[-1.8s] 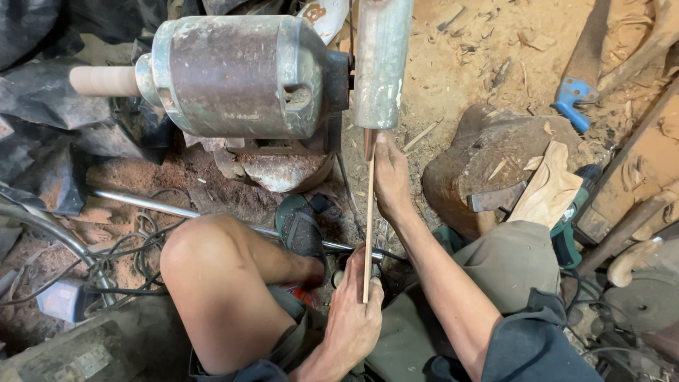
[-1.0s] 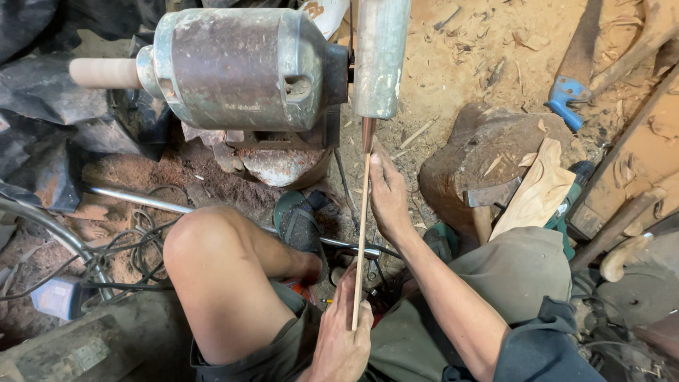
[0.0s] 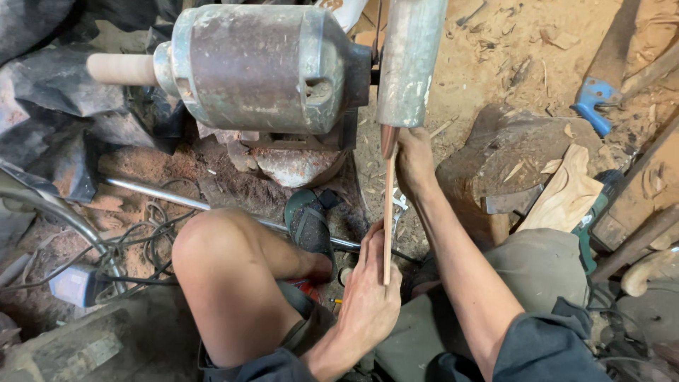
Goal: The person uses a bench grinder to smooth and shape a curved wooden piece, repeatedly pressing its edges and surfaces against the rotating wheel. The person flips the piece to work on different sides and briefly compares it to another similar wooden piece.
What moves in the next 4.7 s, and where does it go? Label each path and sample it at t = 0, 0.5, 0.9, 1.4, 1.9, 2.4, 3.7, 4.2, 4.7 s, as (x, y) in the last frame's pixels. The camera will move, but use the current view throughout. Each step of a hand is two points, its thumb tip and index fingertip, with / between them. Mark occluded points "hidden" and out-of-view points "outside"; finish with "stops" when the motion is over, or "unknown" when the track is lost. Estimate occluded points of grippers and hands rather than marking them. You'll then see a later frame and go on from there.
curved flat wooden piece: (388, 202) (382, 219) (381, 239) (409, 238) (416, 232) (392, 199) (456, 180) (419, 165) (398, 167)
left hand: (390, 265)/(382, 222) (383, 289)/(376, 247) (380, 317)/(373, 271) (381, 361)/(378, 292) (388, 346)/(392, 281) (396, 274)/(386, 222) (385, 265)/(396, 247) (415, 219)/(426, 210) (390, 184)/(399, 179)
right hand: (395, 128)/(388, 139) (392, 144)/(389, 126) (392, 165)/(389, 141) (443, 181)/(434, 158) (445, 175)/(436, 151) (396, 140)/(387, 129) (425, 208)/(445, 149) (441, 135)/(416, 138) (418, 94)/(396, 100)

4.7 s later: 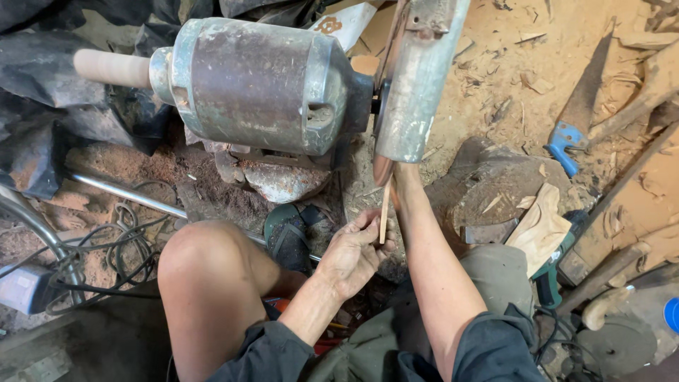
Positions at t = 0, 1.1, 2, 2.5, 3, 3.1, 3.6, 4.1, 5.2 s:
curved flat wooden piece: (386, 199) (385, 181) (385, 179) (386, 188) (387, 198) (385, 203) (390, 191) stops
left hand: (378, 219)/(388, 214) (380, 187)/(386, 175) (380, 188)/(386, 174) (375, 193)/(387, 177) (379, 229)/(388, 214) (390, 241)/(390, 224) (397, 218)/(386, 216) (393, 226)/(385, 224) (394, 208)/(385, 203)
right hand: (410, 128)/(388, 130) (417, 110)/(399, 106) (411, 109)/(396, 104) (408, 106)/(394, 100) (402, 120)/(391, 112) (401, 135)/(390, 129) (402, 121)/(390, 120) (394, 127)/(385, 124) (404, 116)/(394, 110)

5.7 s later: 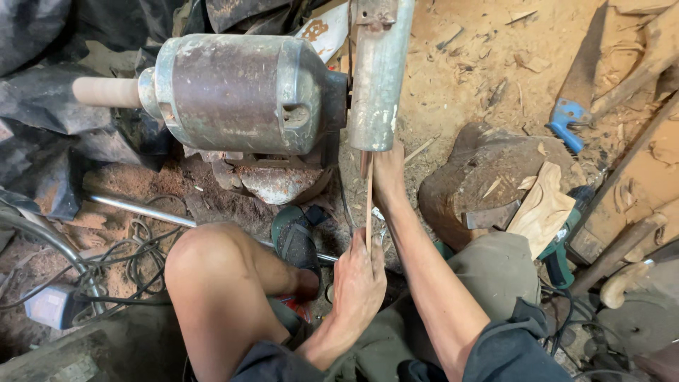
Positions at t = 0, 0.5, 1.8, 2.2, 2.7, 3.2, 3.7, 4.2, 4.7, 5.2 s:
curved flat wooden piece: (369, 197) (367, 230) (390, 255) (397, 220) (374, 197) (367, 222) (367, 248) (405, 265) (420, 261) (425, 257)
left hand: (376, 241)/(372, 236) (374, 292)/(370, 285) (374, 372)/(363, 341) (398, 318)/(377, 275) (379, 257)/(374, 234) (375, 293)/(365, 268) (373, 339)/(371, 314) outside/(397, 323) outside/(410, 318) (393, 339)/(414, 302)
right hand: (377, 133)/(367, 146) (379, 167)/(363, 163) (407, 219)/(390, 206) (410, 191)/(388, 188) (384, 136)/(371, 152) (379, 163)/(372, 150) (375, 199)/(374, 174) (428, 214)/(398, 201) (444, 212)/(406, 195) (454, 216)/(466, 185)

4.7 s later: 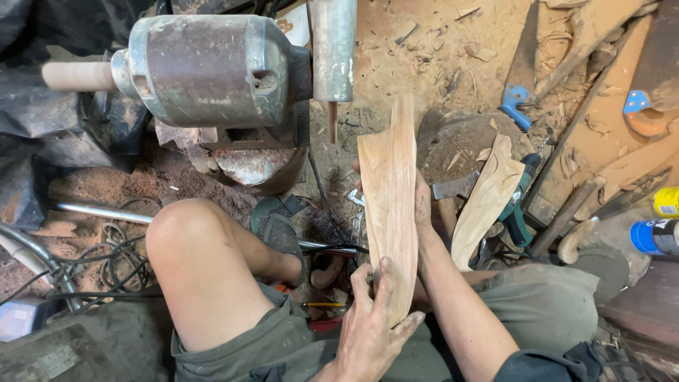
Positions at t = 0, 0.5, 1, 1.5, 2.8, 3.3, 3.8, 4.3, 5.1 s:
curved flat wooden piece: (389, 207) (393, 203) (431, 185) (430, 186) (343, 156) (343, 152) (343, 164) (346, 163) (343, 150)
left hand: (419, 320)/(384, 258) (369, 270)/(386, 242) (416, 280)/(403, 241) (414, 287)/(402, 240) (351, 177)/(349, 168) (352, 164)/(344, 153) (355, 211)/(350, 192) (355, 198)/(356, 192) (352, 146)/(354, 144)
right hand: (406, 160)/(372, 151) (416, 166)/(426, 142) (439, 167)/(408, 156) (442, 172)/(408, 160) (347, 113)/(342, 120) (341, 103)/(340, 101) (349, 116)/(337, 126) (348, 102)/(341, 115) (352, 90)/(341, 90)

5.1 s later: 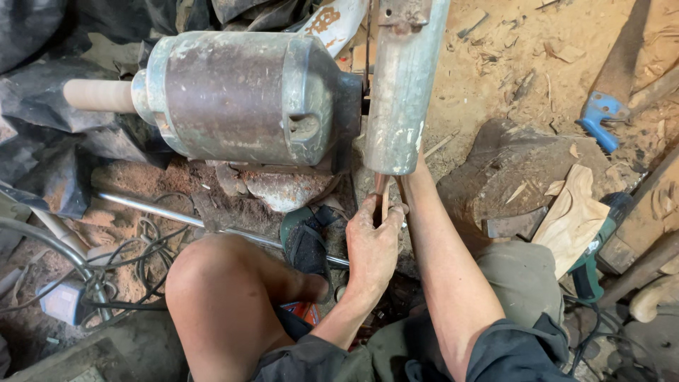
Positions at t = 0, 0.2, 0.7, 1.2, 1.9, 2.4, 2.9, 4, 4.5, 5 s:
curved flat wooden piece: (386, 193) (385, 196) (384, 224) (380, 256) (484, 278) (451, 260) (392, 229) (386, 192) (390, 197) (389, 190)
left hand: (399, 208)/(402, 203) (398, 220)/(400, 213) (397, 297)/(403, 289) (392, 349)/(395, 341) outside/(430, 367) (423, 362)/(429, 330) (384, 283)/(393, 272) (377, 199)/(387, 189) (382, 218)/(390, 205) (379, 195)/(388, 185)
right hand: (403, 111)/(389, 109) (401, 112)/(390, 108) (393, 150)/(375, 160) (391, 198)/(385, 179) (525, 244)/(472, 208) (487, 221)/(427, 205) (407, 163)/(390, 169) (401, 111)/(393, 105) (404, 114)/(393, 107) (404, 104)/(394, 100)

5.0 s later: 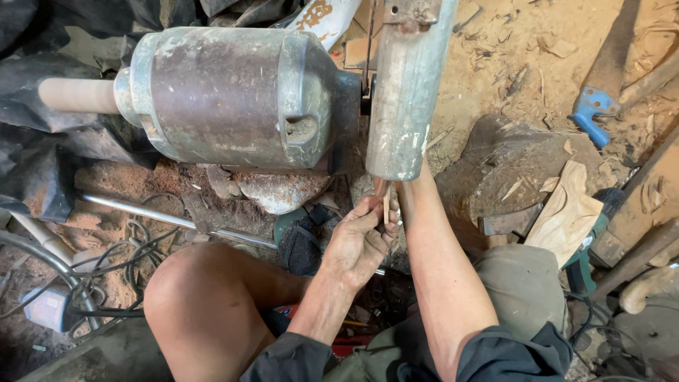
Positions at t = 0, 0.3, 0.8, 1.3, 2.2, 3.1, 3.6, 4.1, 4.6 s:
curved flat wooden piece: (387, 197) (387, 195) (383, 193) (385, 191) (386, 192) (386, 219) (433, 223) (555, 268) (598, 285)
left hand: (378, 205)/(387, 193) (377, 197)/(386, 185) (375, 185)/(382, 181) (373, 183)/(380, 175) (381, 210)/(387, 200) (386, 281)/(386, 268) (371, 323)/(375, 305) (390, 335)/(394, 320) (399, 330)/(402, 313)
right hand: (400, 108)/(389, 105) (399, 106)/(388, 105) (399, 103)/(387, 104) (399, 102)/(386, 104) (398, 110)/(384, 111) (390, 148)/(388, 150) (483, 166)/(452, 153) (596, 280)/(585, 244) (627, 317)/(621, 286)

